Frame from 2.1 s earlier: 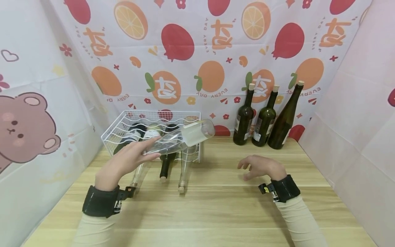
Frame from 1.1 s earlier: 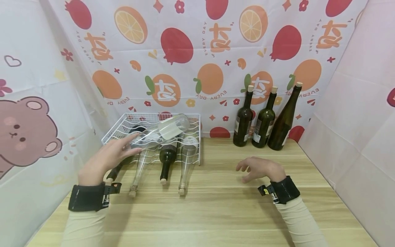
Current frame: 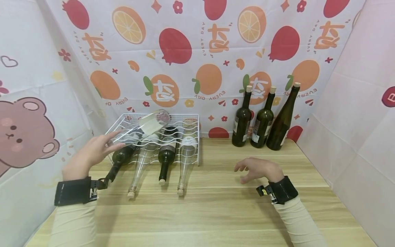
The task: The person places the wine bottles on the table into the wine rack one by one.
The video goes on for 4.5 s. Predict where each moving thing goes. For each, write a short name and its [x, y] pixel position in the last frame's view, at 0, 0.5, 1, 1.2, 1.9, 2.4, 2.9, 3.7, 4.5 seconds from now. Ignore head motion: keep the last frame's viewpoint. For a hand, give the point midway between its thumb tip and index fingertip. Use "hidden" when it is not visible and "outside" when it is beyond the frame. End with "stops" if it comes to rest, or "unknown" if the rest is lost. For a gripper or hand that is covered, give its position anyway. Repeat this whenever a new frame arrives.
clear glass wine bottle with pale label: [143, 128] [135, 128] [126, 128] [123, 129] stops
left hand: [113, 138] [105, 138] [97, 138] [95, 139] [94, 139] [96, 140] [98, 143] [91, 149] [95, 147]

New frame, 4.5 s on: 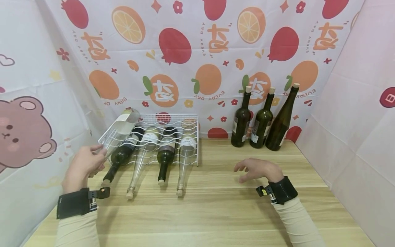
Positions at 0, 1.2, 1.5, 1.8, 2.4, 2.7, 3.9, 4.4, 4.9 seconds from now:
left hand: [93, 147] [93, 151] [93, 150] [94, 150] [93, 155] [94, 154] [95, 151] [95, 144] [142, 150]

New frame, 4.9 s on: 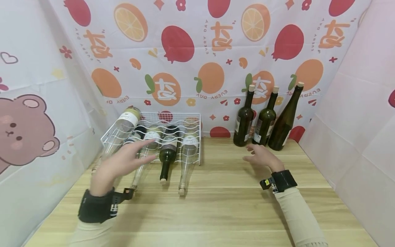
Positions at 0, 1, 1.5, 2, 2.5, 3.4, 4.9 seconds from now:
dark green wine bottle with label: [244, 121] [244, 121] [243, 123] [241, 120] [241, 121] [228, 146] [208, 173]
left hand: [144, 149] [168, 169] [164, 167] [164, 167] [164, 167] [164, 163] [174, 174]
right hand: [234, 152] [234, 135] [232, 137] [230, 136] [230, 139] [233, 158] [227, 173]

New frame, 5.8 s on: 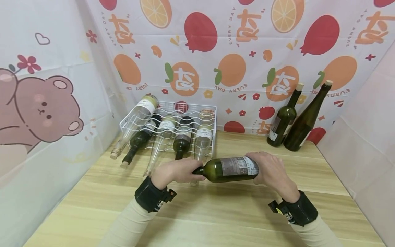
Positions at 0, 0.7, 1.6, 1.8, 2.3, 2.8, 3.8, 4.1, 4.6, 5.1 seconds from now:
dark green wine bottle with label: [223, 169] [223, 171] [223, 170] [224, 170] [224, 166] [218, 155] [198, 131] [193, 126] [182, 121] [175, 118]
left hand: [191, 179] [195, 183] [193, 181] [193, 181] [190, 176] [183, 167] [165, 148] [161, 144] [153, 140] [148, 138]
right hand: [240, 170] [238, 173] [237, 173] [237, 173] [239, 164] [248, 163] [246, 172] [246, 171] [244, 174] [244, 177]

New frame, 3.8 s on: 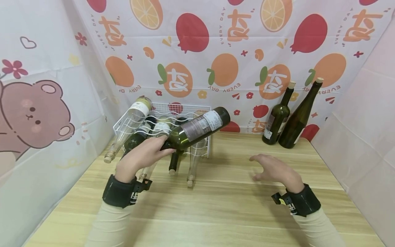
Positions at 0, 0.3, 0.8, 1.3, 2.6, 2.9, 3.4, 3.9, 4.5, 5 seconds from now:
dark green wine bottle with label: [193, 131] [187, 127] [176, 121] [169, 119] [154, 120] stops
left hand: [160, 149] [155, 145] [147, 141] [142, 141] [133, 141] stops
right hand: [241, 171] [241, 170] [240, 173] [240, 176] [238, 176] stops

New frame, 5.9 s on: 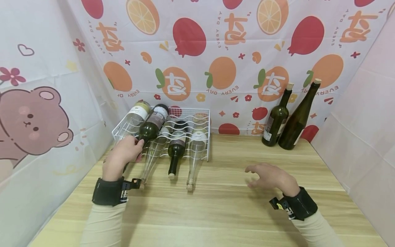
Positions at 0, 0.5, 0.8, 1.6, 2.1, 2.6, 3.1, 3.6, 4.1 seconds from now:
left hand: [131, 149] [131, 147] [131, 147] [132, 142] [132, 146] [133, 145] [133, 142] stops

